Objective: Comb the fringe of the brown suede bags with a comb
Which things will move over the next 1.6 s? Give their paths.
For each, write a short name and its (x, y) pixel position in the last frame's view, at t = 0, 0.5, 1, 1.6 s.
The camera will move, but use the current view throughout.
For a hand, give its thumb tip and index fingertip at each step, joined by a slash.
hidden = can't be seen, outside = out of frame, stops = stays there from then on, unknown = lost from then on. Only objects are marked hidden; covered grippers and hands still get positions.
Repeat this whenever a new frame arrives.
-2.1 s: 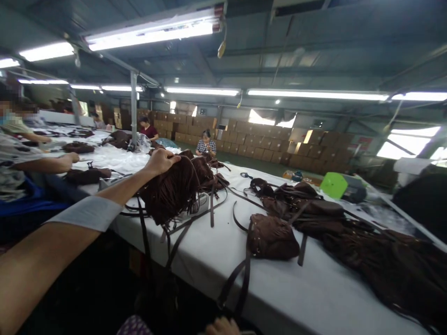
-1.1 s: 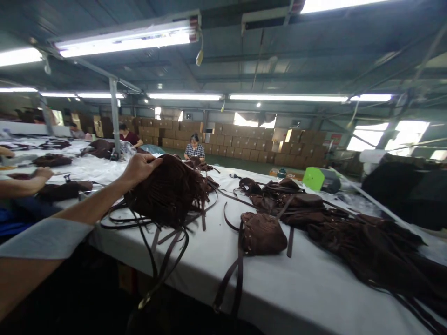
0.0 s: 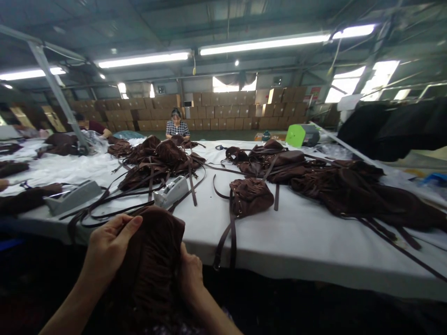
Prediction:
brown suede fringed bag: (148, 270) (124, 282) (131, 301) (128, 298)
white plastic comb: hidden (208, 298) (190, 290) (169, 281)
left hand: (139, 218)/(138, 223) (102, 229)/(97, 237) (113, 256)/(111, 265) (108, 258)/(97, 262)
right hand: (181, 262)/(179, 247) (203, 272)/(201, 271) (170, 299)/(169, 272) (181, 299)/(177, 273)

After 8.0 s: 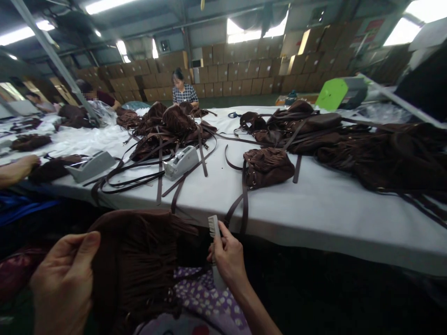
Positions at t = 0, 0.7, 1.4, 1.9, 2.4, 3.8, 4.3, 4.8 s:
brown suede fringed bag: (134, 268) (153, 286) (131, 283) (139, 288) (148, 278) (150, 260) (107, 64) hidden
white plastic comb: (217, 249) (205, 243) (173, 233) (187, 254) (196, 262) (232, 260) (254, 244) (278, 225)
left hand: (102, 233)/(92, 238) (128, 259)/(123, 268) (94, 261)/(87, 270) (95, 271)/(93, 276) (117, 277)/(108, 243) (138, 235)/(143, 226) (100, 107)/(114, 120) (193, 198)/(194, 202)
right hand: (218, 233)/(216, 219) (212, 255)/(209, 246) (186, 252)/(185, 234) (177, 252)/(178, 246) (182, 262)/(178, 251) (229, 260)/(224, 250) unknown

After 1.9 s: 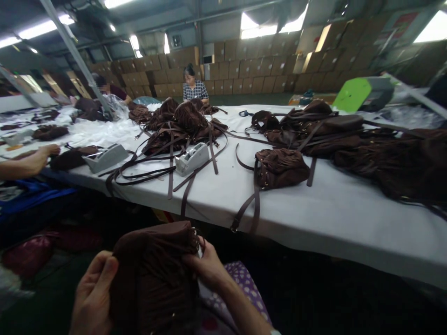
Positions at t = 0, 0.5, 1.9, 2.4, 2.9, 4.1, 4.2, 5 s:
brown suede fringed bag: (155, 277) (164, 268) (166, 251) (131, 56) hidden hidden hidden hidden
brown suede fringed bag: (281, 168) (281, 168) (281, 168) (281, 168) (281, 168) (231, 189) (230, 191) (211, 209)
white plastic comb: (200, 249) (209, 258) (241, 259) (264, 245) (292, 228) (232, 195) (259, 189) (235, 228)
left hand: (117, 258)/(114, 262) (135, 265)/(125, 232) (156, 227)/(159, 219) (123, 99)/(134, 113) (206, 194)/(205, 198) (192, 217)/(193, 218) (200, 235)/(203, 240) (206, 220)/(212, 223)
right hand: (191, 247)/(191, 241) (196, 257)/(191, 246) (238, 258)/(233, 248) unknown

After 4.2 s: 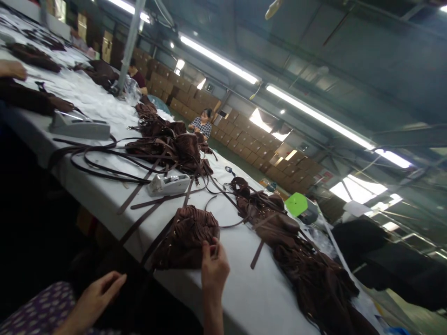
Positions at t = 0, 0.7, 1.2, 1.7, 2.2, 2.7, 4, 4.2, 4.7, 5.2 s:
brown suede fringed bag: (189, 238) (156, 249) (131, 238) (122, 317) (156, 249) (162, 228) (161, 225) (158, 227) (157, 229) (161, 226)
white plastic comb: (214, 249) (171, 282) (184, 301) (188, 287) (192, 275) (179, 241) (170, 277) (168, 284) (187, 247) outside
left hand: (126, 274)/(124, 283) (145, 258)/(148, 264) (121, 225)/(121, 234) (162, 250)/(162, 250) (172, 221)/(175, 220) (175, 209)/(180, 208) (179, 224)/(184, 214) (181, 233)/(189, 218) (188, 219)/(192, 207) (184, 231)/(186, 214)
right hand: (206, 240)/(212, 237) (162, 290)/(168, 274) (177, 303)/(178, 295) unknown

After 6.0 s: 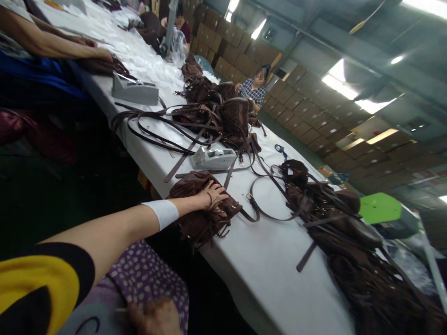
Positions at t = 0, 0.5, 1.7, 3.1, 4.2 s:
white plastic comb: (126, 311) hidden (223, 216) hidden hidden
left hand: (223, 212)/(229, 197) (222, 211)/(229, 197) (202, 223)/(212, 208) (217, 203)/(221, 193) (204, 209)/(213, 197)
right hand: (151, 307)/(147, 288) (164, 281)/(159, 264) (226, 219)/(226, 210) (154, 314)/(148, 292) (183, 299)/(176, 277)

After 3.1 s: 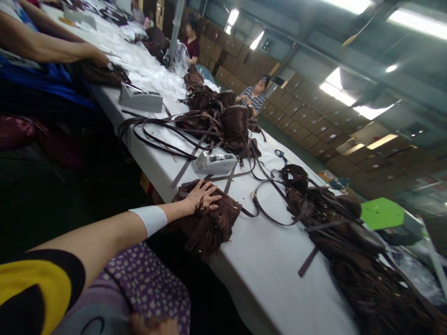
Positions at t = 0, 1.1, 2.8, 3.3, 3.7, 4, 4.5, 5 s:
brown suede fringed bag: (208, 216) (203, 216) (204, 215) (201, 217) stops
white plastic comb: hidden hidden (181, 208) (170, 266) (240, 210) (222, 227) (181, 268) (222, 214)
left hand: (219, 205)/(222, 195) (206, 210)/(214, 199) (213, 191)/(216, 194) (212, 196)/(216, 194) (224, 199)/(230, 195) (221, 205)/(226, 203) (221, 205)/(226, 202) (216, 202)/(225, 199)
right hand: (158, 315)/(152, 292) (186, 300)/(179, 278) (195, 216)/(186, 200) (172, 283)/(170, 265) (246, 223)/(241, 210) (225, 230)/(221, 219) (190, 284)/(184, 270) (228, 223)/(223, 211)

